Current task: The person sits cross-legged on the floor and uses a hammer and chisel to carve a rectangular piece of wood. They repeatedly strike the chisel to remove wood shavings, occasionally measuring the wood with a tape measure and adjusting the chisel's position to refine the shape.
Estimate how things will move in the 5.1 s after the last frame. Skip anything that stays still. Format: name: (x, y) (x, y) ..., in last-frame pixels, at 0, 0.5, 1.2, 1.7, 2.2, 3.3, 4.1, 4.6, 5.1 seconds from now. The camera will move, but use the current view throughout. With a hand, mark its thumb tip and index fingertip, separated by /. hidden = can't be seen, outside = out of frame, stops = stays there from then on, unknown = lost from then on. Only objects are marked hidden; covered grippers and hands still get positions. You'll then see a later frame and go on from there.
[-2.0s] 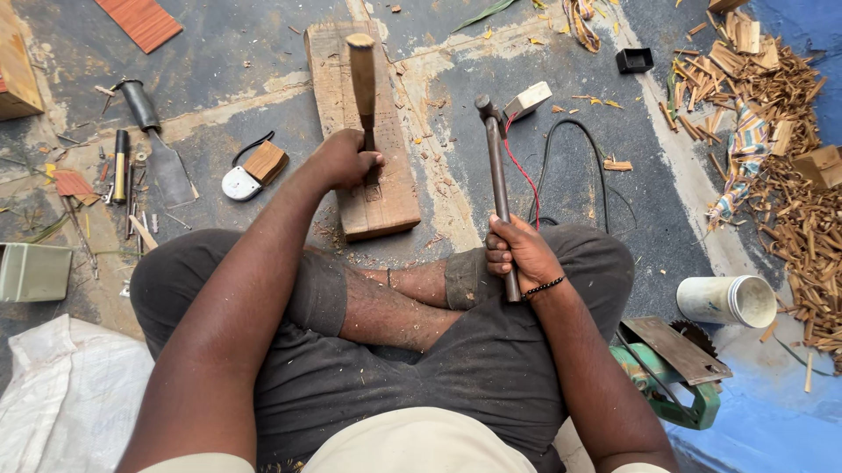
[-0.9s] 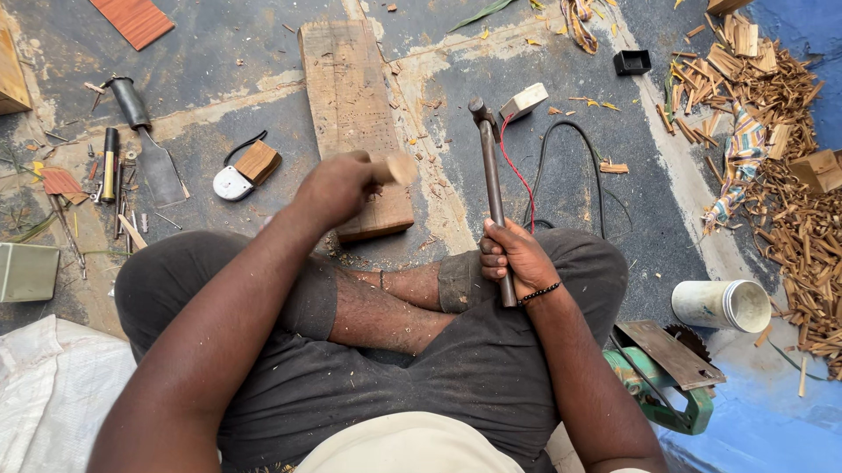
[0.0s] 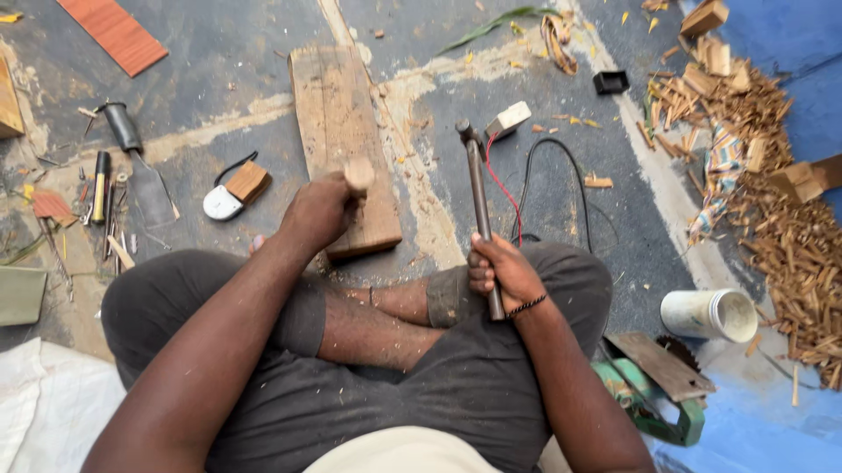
wooden-handled chisel: (357, 187) (348, 163) (369, 190) (365, 184) (355, 181) (360, 173) (341, 126) (350, 122) (362, 129)
metal claw hammer: (480, 208) (479, 205) (478, 203) (475, 204) (477, 209) (473, 208) (478, 209) (497, 106) (478, 50)
left hand: (354, 197)/(356, 189) (356, 193)/(354, 188) (358, 207)/(367, 199) (356, 205)/(366, 196) (364, 203)/(361, 201) (359, 196)/(356, 192) (360, 181)/(351, 175) (363, 182)/(358, 175) (367, 185)/(362, 174)
right hand: (477, 236)/(479, 240) (475, 234)/(478, 238) (475, 229)/(482, 240) (469, 229)/(475, 234) (471, 236)/(476, 241) (467, 234)/(472, 242) (474, 237)/(478, 244) (482, 146)/(490, 165) (463, 64)/(485, 73)

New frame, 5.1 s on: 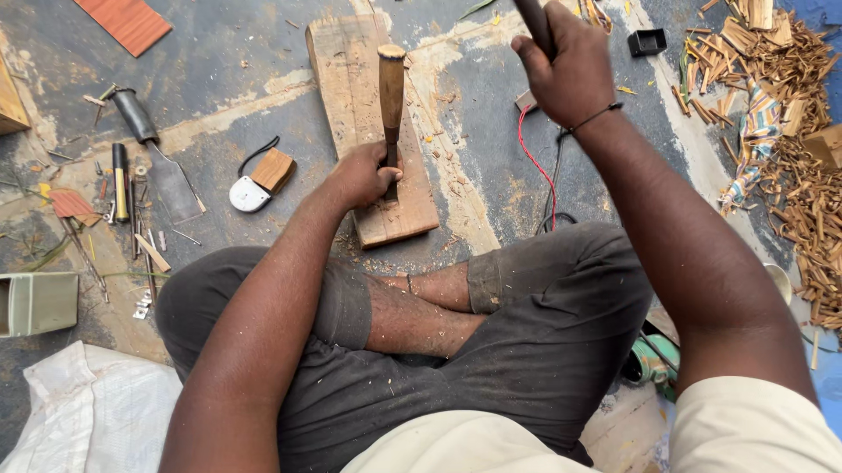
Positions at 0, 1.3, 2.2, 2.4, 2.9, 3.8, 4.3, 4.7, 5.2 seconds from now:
wooden-handled chisel: (392, 112) (386, 107) (372, 112) (365, 105) (375, 98) (361, 136) (325, 122) (390, 161) (397, 165)
metal claw hammer: (534, 20) (468, 26) (528, 116) (564, 54) (509, 3) (528, 141) (529, 143) (525, 150) (519, 151)
left hand: (400, 173)/(393, 161) (397, 174)/(392, 167) (386, 173)/(381, 167) (385, 168)/(380, 162) (396, 169)/(386, 158) (386, 201)/(379, 194) (357, 181)/(351, 174) (388, 209)/(392, 197) (400, 208)/(396, 199)
right hand: (516, 37)/(540, 47) (515, 63)/(532, 46) (505, 160)/(516, 172) (525, 61)/(534, 76) (491, 47)/(508, 31) (503, 185)/(509, 190) (506, 184)/(512, 190) (502, 185)/(508, 189) (499, 190)/(505, 193)

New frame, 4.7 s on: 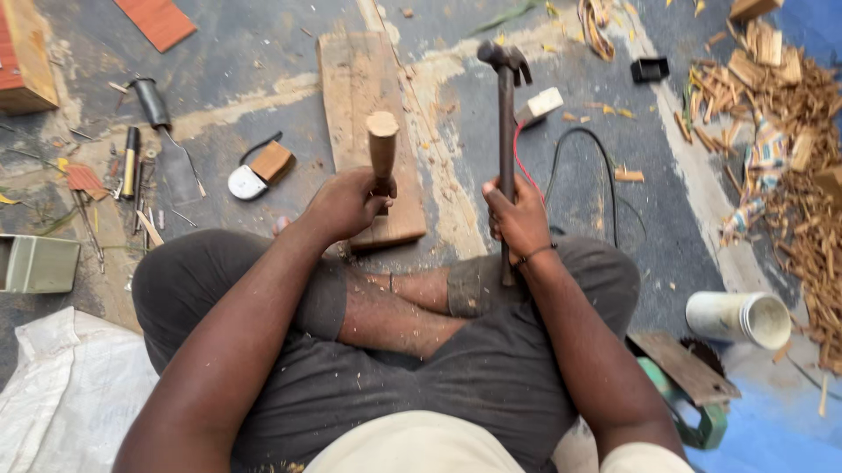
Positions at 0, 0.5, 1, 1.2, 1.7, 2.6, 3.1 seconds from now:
wooden-handled chisel: (383, 155) (389, 158) (393, 170) (393, 171) (360, 122) (373, 142) (365, 137)
metal claw hammer: (507, 152) (501, 154) (726, 117) (501, 164) (505, 145) (727, 190) (469, 163)
left hand: (378, 199)/(382, 189) (389, 199)/(386, 190) (390, 203)/(387, 197) (387, 200)/(385, 195) (375, 173)/(364, 169) (379, 189)/(378, 180) (374, 182)/(371, 171)
right hand: (484, 184)/(490, 189) (481, 188)/(486, 192) (643, 133)/(611, 162) (524, 165)/(549, 173) (513, 193)/(532, 198) (616, 202)/(600, 210) (501, 185)/(516, 183)

